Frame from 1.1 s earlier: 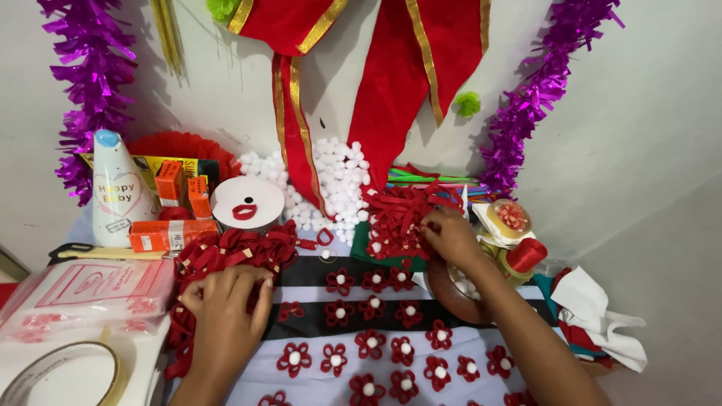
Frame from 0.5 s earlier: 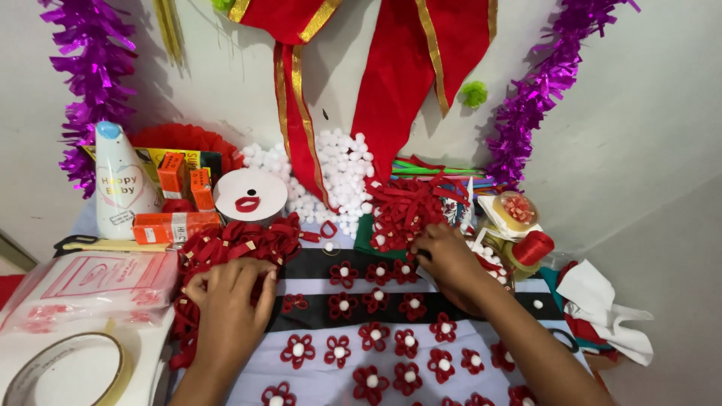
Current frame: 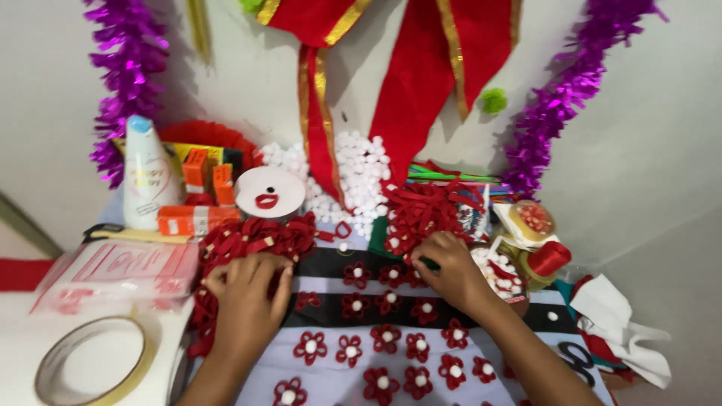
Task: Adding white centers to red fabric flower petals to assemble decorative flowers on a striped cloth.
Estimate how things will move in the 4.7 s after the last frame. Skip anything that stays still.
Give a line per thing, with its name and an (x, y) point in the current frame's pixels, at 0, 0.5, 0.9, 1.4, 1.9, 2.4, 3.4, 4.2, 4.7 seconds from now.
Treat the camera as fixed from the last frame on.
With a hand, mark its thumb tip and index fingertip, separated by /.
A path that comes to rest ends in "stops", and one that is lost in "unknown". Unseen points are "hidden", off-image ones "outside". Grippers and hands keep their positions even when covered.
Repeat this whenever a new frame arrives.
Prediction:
small white pom-pom: hidden hidden hidden hidden hidden hidden (485, 253) (312, 300) (308, 300)
right hand: (415, 261)/(414, 261) (318, 318)/(324, 317) (313, 316)/(321, 314) (323, 318)/(326, 308) (425, 300)/(428, 299) (532, 276)/(522, 274) (485, 257)/(483, 249) (313, 306)/(314, 301) (310, 307)/(310, 300)

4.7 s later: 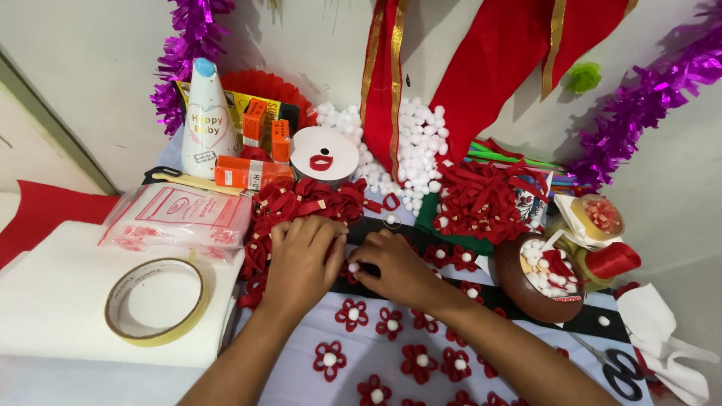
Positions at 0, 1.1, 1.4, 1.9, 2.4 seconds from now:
left hand: (343, 238)/(344, 235) (343, 245)/(345, 239) (357, 260)/(357, 250) (275, 359)/(275, 346) (291, 362)/(291, 347)
right hand: (355, 275)/(354, 267) (615, 393)/(607, 384) outside outside outside

